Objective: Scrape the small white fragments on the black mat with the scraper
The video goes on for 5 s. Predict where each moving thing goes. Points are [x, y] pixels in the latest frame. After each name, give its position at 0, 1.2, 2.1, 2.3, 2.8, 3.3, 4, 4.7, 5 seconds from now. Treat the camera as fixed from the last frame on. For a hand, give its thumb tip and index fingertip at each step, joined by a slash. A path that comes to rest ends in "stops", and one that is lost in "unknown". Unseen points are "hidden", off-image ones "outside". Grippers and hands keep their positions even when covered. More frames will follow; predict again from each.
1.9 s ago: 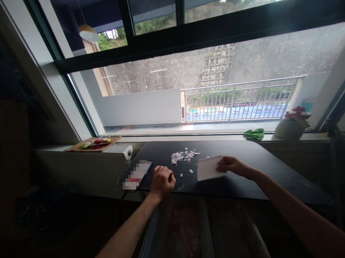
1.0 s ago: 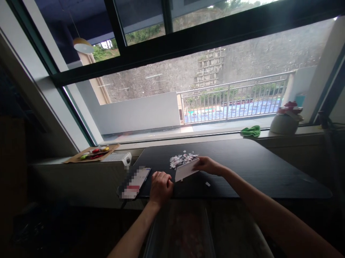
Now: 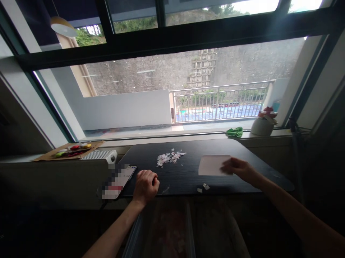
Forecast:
white plastic scraper: [213, 166] [217, 171] [214, 175] [213, 177] [211, 173] [193, 157] [194, 156] [188, 158] [187, 156]
right hand: [222, 168]/[222, 165] [228, 172]/[223, 167] [224, 174]/[219, 169] [224, 175]/[217, 169] [220, 172]/[215, 167] [199, 158]/[200, 155] [199, 157]/[200, 154] [193, 160]/[194, 158] [192, 158]/[192, 156]

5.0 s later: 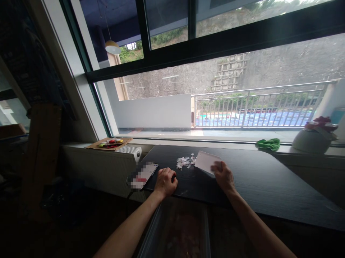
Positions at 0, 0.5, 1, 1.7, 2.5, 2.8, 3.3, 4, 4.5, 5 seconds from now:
white plastic scraper: [208, 163] [205, 165] [199, 173] [208, 173] [207, 181] [206, 187] [203, 187] [180, 157] [186, 166] [189, 170]
pile of small white fragments: [186, 162] [186, 162] [186, 162] [186, 162] [186, 162] [186, 162] [186, 162] [180, 166] [181, 164] [183, 160]
left hand: [174, 178]/[176, 178] [174, 178]/[176, 178] [174, 178]/[176, 178] [174, 178]/[176, 177] [180, 197]/[183, 189] [179, 197]/[182, 190] [179, 198]/[182, 190] [179, 199]/[183, 189] [169, 184]/[171, 182] [170, 190]/[172, 184]
right hand: [212, 165]/[213, 164] [211, 168]/[212, 167] [209, 172]/[208, 171] [215, 178]/[215, 176] [216, 186]/[216, 183] [216, 190]/[216, 188] [213, 190]/[212, 186] [187, 159]/[185, 157] [193, 169]/[192, 166] [197, 173]/[198, 169]

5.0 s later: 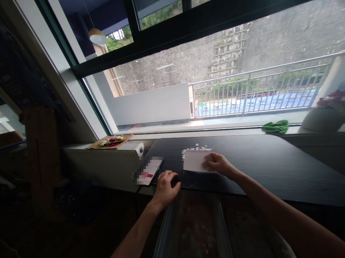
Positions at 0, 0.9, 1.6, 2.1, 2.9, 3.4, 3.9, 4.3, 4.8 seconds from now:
white plastic scraper: [196, 161] [205, 180] [208, 153] [208, 154] [218, 153] [214, 150] [218, 153] [228, 148] [221, 152]
left hand: [178, 183]/[179, 177] [174, 186]/[179, 177] [178, 169]/[180, 169] stops
right hand: [204, 164]/[205, 160] [213, 178]/[210, 173] [215, 156]/[216, 154] [216, 157]/[216, 155] [226, 155]/[226, 154] [219, 152]/[219, 150] [227, 154]/[225, 152] [236, 150]/[236, 149] [228, 152]/[227, 149]

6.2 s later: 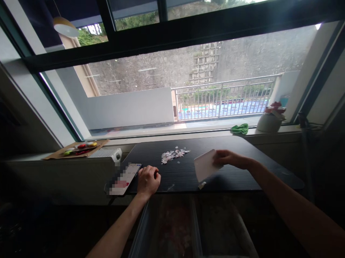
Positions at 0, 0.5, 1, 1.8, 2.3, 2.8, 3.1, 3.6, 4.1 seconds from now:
white plastic scraper: [205, 165] [216, 169] [218, 171] [205, 164] [178, 172] [208, 162] [210, 162] [202, 154] [186, 157]
right hand: [214, 163]/[211, 159] [225, 170]/[223, 168] [227, 171]/[224, 168] [212, 165]/[212, 161] [186, 170]/[186, 165] [217, 161]/[215, 158] [217, 162]/[217, 158] [208, 155]/[208, 154] [192, 158]/[193, 158]

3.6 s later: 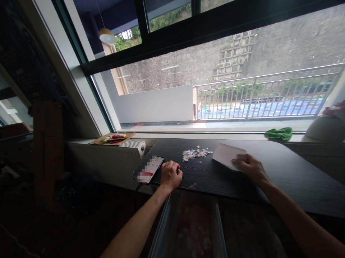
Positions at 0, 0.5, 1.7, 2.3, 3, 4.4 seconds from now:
white plastic scraper: [228, 157] [209, 157] hidden [220, 159] [208, 175] [198, 154]
right hand: [235, 159]/[234, 158] [216, 160]/[216, 160] unknown

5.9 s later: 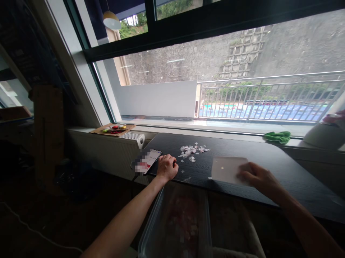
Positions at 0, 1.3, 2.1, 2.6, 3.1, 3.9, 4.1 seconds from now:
white plastic scraper: [229, 170] [224, 160] [210, 157] [200, 153] [195, 160] [194, 168] [195, 167]
left hand: [174, 164]/[176, 163] [174, 164]/[176, 163] [174, 164]/[176, 164] [174, 163]/[176, 164] [172, 162]/[175, 163] [173, 163]/[176, 159] [172, 163]/[175, 155]
right hand: [239, 170]/[237, 170] [232, 164]/[231, 160] [219, 159]/[218, 157] [208, 155]/[209, 153] [201, 162]/[202, 161] [204, 167]/[202, 166] [204, 167]/[202, 166]

